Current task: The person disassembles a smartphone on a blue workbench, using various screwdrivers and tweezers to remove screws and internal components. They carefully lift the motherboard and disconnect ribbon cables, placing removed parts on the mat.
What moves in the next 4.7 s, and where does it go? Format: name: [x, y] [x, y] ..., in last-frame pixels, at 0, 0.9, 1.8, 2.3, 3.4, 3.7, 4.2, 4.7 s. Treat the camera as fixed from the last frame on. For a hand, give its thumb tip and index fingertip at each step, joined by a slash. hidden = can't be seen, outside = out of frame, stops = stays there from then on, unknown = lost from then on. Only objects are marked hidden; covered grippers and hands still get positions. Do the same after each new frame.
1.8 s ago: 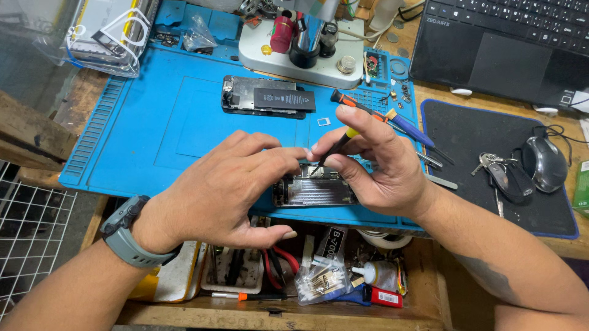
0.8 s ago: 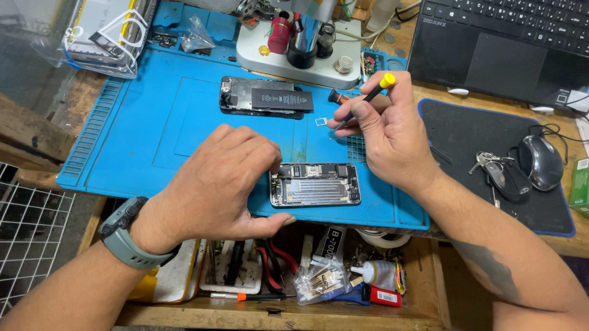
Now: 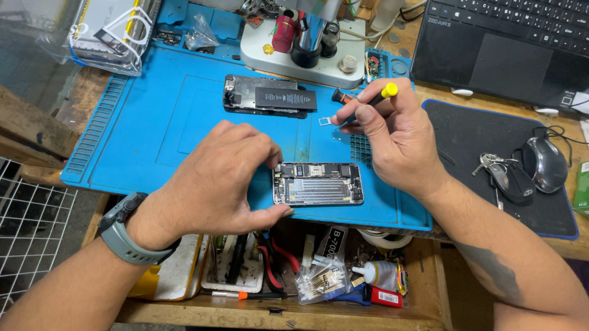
black screwdriver with yellow cap: [366, 107] [388, 102] [388, 142] stops
blue screwdriver with tan cap: [417, 131] [417, 131] [417, 131] [409, 126] [333, 142] stops
right hand: [363, 110]/[364, 99] [383, 106]/[384, 97] [386, 156]/[395, 141] [408, 127]/[412, 114] [339, 154]/[351, 110] [335, 155]/[343, 115] [332, 155]/[341, 118] [326, 156]/[332, 120]

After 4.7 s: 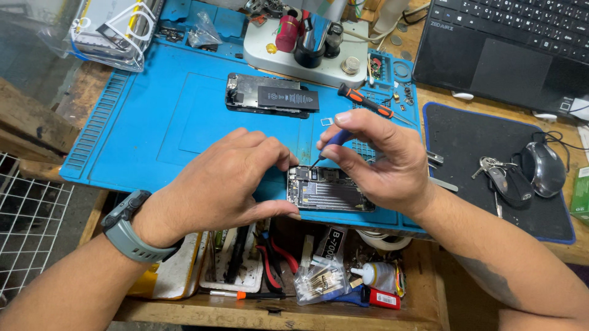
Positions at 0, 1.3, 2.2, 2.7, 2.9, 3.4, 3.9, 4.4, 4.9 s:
blue screwdriver with tan cap: [336, 142] [379, 117] stops
curved metal tweezers: [443, 184] [392, 164] [396, 143] [342, 159] [339, 164] [335, 168] stops
right hand: [331, 156]/[339, 121] [394, 176]/[399, 158] [399, 156]/[398, 142] [347, 165]/[340, 150] [347, 170]/[341, 157] [346, 174]/[336, 160] stops

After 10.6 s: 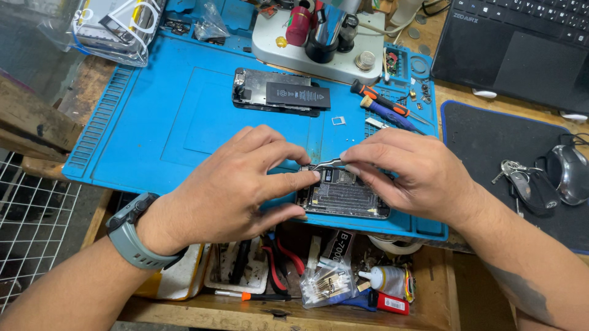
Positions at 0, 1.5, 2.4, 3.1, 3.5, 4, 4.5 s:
opened smartphone chassis with motherboard: [342, 192] [337, 190] [327, 186] [333, 187] [323, 186] [317, 184] [313, 176]
curved metal tweezers: [337, 162] [335, 173] [338, 218] [387, 140] [377, 143] [359, 163] [349, 165]
left hand: [300, 216]/[315, 179] [301, 217]/[301, 177] [298, 215]/[299, 174] [296, 214]/[293, 169] [297, 215]/[299, 152] [297, 214]/[299, 150] [300, 211]/[293, 152]
right hand: [355, 173]/[347, 155] [347, 182]/[344, 167] [331, 246]/[316, 190] [403, 146]/[391, 131] [385, 156]/[378, 133] [368, 173]/[358, 156] [366, 175]/[349, 157]

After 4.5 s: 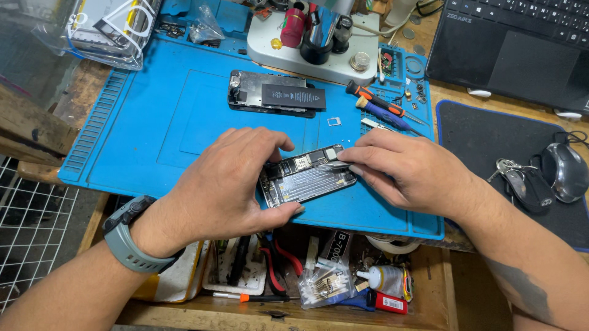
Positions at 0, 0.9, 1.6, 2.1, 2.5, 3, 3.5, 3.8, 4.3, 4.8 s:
curved metal tweezers: [344, 165] [340, 164] [337, 163] [337, 164] [336, 164] [337, 166] [337, 166] [370, 132] [374, 147] [374, 150]
right hand: [361, 174]/[344, 157] [356, 173]/[342, 156] [353, 174]/[343, 160] [353, 175]/[342, 161] [355, 175]/[342, 161] [356, 177]/[343, 162] [357, 178]/[344, 161] [383, 148]/[374, 129] [378, 151]/[354, 151] [376, 152]/[352, 152]

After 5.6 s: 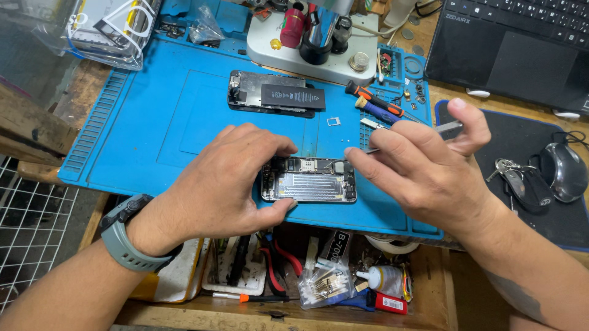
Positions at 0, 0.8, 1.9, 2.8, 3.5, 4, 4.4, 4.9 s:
curved metal tweezers: [373, 151] [341, 149] [375, 146] [360, 153] [357, 165] stops
left hand: [288, 204]/[288, 153] [294, 218]/[317, 158] [297, 205]/[304, 148] [295, 199]/[300, 142] [291, 203]/[301, 148] [293, 207]/[302, 147] stops
right hand: [376, 151]/[354, 152] [351, 150]/[348, 140] [373, 146]/[354, 152] [382, 156]/[365, 145] [365, 171]/[367, 156] [365, 173]/[368, 159] stops

